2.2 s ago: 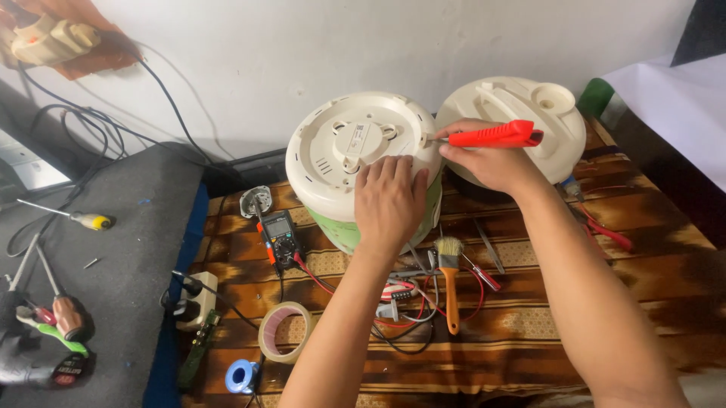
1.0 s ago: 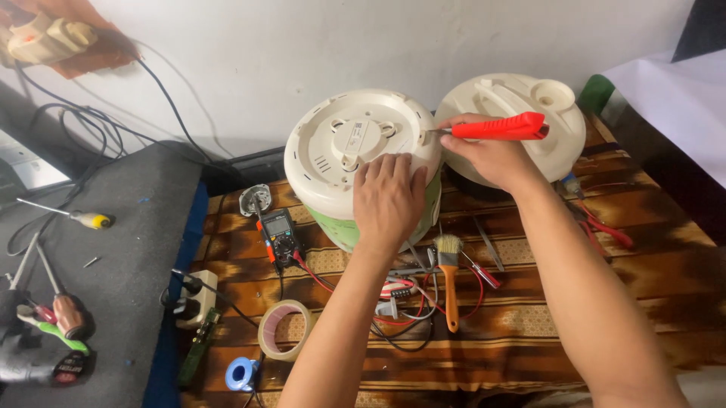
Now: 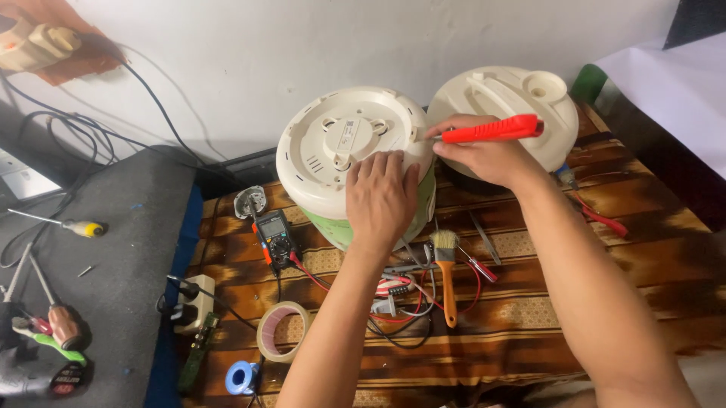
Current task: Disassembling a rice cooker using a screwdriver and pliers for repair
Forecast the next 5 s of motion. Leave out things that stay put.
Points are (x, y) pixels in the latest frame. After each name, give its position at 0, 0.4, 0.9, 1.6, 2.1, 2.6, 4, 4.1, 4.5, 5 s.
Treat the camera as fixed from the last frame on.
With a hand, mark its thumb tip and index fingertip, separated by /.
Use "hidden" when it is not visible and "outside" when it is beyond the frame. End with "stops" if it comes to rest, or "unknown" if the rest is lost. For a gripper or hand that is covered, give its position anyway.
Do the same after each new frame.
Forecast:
red utility knife: (488, 131) (489, 135) (508, 146) (497, 160) (488, 155) (497, 148) (491, 182) (490, 209) (488, 182) (475, 191)
right hand: (430, 151)/(426, 136) (434, 146)/(431, 131) (439, 153)/(433, 136) (438, 160)/(433, 145) (437, 153)/(433, 139) (439, 158)/(434, 144) (447, 156)/(447, 143) (444, 175)/(440, 160) (447, 156)/(446, 142) (439, 159)/(437, 141)

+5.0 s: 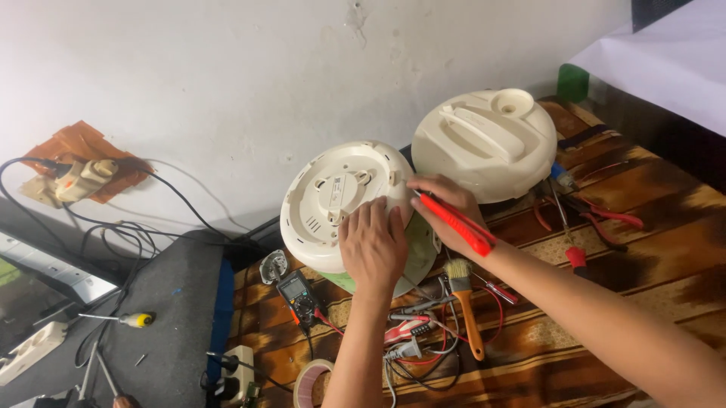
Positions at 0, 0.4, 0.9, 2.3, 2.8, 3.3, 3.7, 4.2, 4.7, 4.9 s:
red utility knife: (453, 221) (446, 206) (440, 205) (462, 252) (461, 242) (442, 231) (435, 246) (439, 253) (445, 271) (440, 221)
right hand: (412, 200)/(406, 184) (411, 190)/(405, 174) (408, 190)/(404, 175) (419, 224)/(418, 205) (422, 222)/(419, 195) (411, 210)/(415, 181) (408, 217)/(410, 190) (408, 224)/(411, 194) (413, 242)/(414, 209) (414, 200)/(416, 176)

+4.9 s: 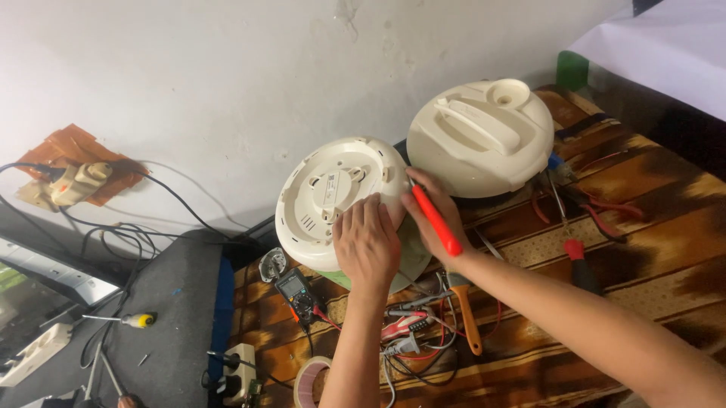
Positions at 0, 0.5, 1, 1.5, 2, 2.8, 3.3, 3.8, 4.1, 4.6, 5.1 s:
red utility knife: (433, 216) (440, 250) (442, 284) (446, 256) (438, 257) (449, 157) (451, 179) (452, 178) (445, 188) (454, 179) (461, 168)
right hand: (406, 196)/(408, 171) (406, 222)/(407, 191) (401, 257)/(403, 219) (416, 230)/(418, 202) (401, 228)/(403, 198) (396, 162)/(397, 163) (402, 174)/(400, 169) (397, 169)/(393, 175) (397, 177)/(396, 178) (404, 170)/(401, 173) (404, 163)/(402, 171)

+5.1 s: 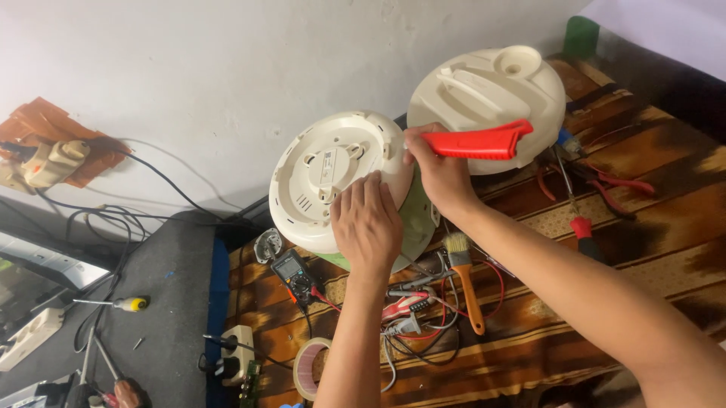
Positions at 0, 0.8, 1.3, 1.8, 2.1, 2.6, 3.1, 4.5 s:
red utility knife: (470, 143) (464, 146) (463, 138) (463, 131) (451, 147) (456, 145) (472, 129) (456, 155)
right hand: (408, 138)/(406, 146) (404, 139)/(402, 142) (400, 138)/(396, 141) (397, 129)/(396, 134) (398, 140)/(397, 152) (400, 141)/(399, 146) (402, 128)/(403, 135) (395, 148)/(395, 154)

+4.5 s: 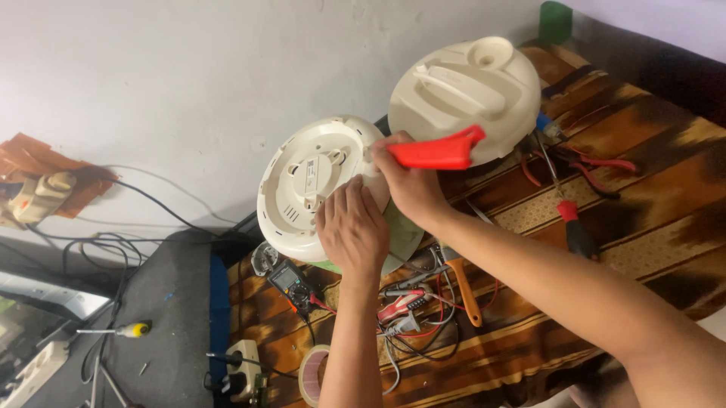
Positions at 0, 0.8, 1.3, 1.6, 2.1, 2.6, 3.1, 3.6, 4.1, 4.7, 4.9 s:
red utility knife: (430, 153) (437, 106) (423, 107) (424, 99) (461, 99) (457, 226) (453, 228) (439, 153) (397, 79) (398, 83) (400, 84)
left hand: (364, 188)/(360, 179) (363, 190)/(359, 181) (365, 191)/(360, 181) (369, 193)/(362, 180) (376, 229)/(357, 190) (402, 267)/(370, 226) (391, 248)/(351, 216) (372, 234)/(347, 210) stops
right hand: (370, 152)/(371, 158) (381, 126)/(383, 132) (370, 132)/(372, 138) (369, 127)/(375, 135) (417, 123)/(431, 111) (473, 229)/(454, 212) (445, 206)/(440, 184) (396, 131)/(380, 106) (355, 105)/(355, 107) (358, 116)/(361, 114) (360, 118)/(365, 116)

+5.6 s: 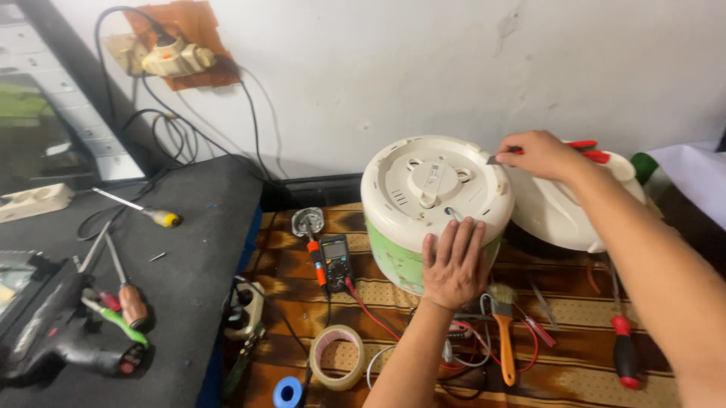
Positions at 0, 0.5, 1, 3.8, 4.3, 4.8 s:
red utility knife: (554, 151) (564, 157) (560, 152) (551, 337) (561, 336) (547, 317)
right hand: (498, 158)/(497, 158) (509, 159)/(509, 161) (503, 155)/(507, 153) (520, 292)/(528, 285) (526, 289)/(535, 283) (521, 270)/(532, 259)

